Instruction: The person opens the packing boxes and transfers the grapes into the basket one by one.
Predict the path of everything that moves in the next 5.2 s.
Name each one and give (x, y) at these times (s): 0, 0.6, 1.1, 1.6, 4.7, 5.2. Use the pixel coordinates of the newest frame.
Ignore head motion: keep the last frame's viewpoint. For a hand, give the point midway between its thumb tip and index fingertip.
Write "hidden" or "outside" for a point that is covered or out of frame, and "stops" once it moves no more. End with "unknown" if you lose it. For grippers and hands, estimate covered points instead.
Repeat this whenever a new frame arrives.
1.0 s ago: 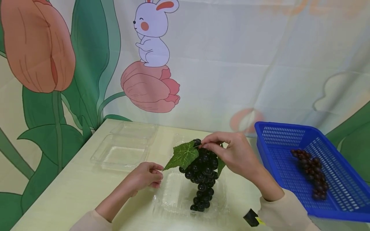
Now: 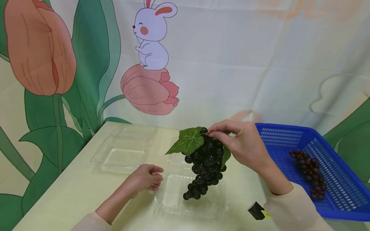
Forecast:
black grape bunch with green leaves: (205, 160) (218, 151) (241, 144) (271, 134) hidden (317, 172)
right hand: (203, 132) (217, 123) (241, 114) (276, 101) unknown

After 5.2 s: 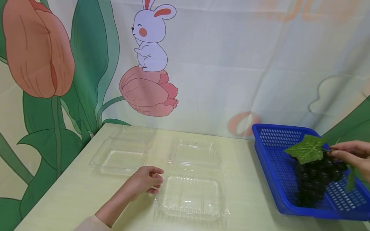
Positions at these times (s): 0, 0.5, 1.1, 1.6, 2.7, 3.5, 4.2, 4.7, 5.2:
black grape bunch with green leaves: (316, 172) (304, 175) (298, 172) (292, 168) (289, 168) stops
right hand: (311, 144) (297, 147) (286, 145) (283, 140) (279, 139) (273, 136) (269, 135) stops

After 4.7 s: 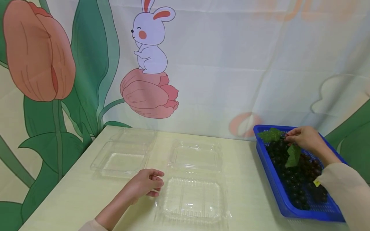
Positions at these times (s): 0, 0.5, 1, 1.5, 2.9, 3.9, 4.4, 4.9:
clear plastic clamshell box: (194, 184) (194, 184) (194, 184) (194, 184) (194, 184) (197, 176) (199, 173) (199, 172)
left hand: (162, 173) (162, 173) (162, 173) (162, 173) (162, 173) (166, 166) (168, 163) (168, 162)

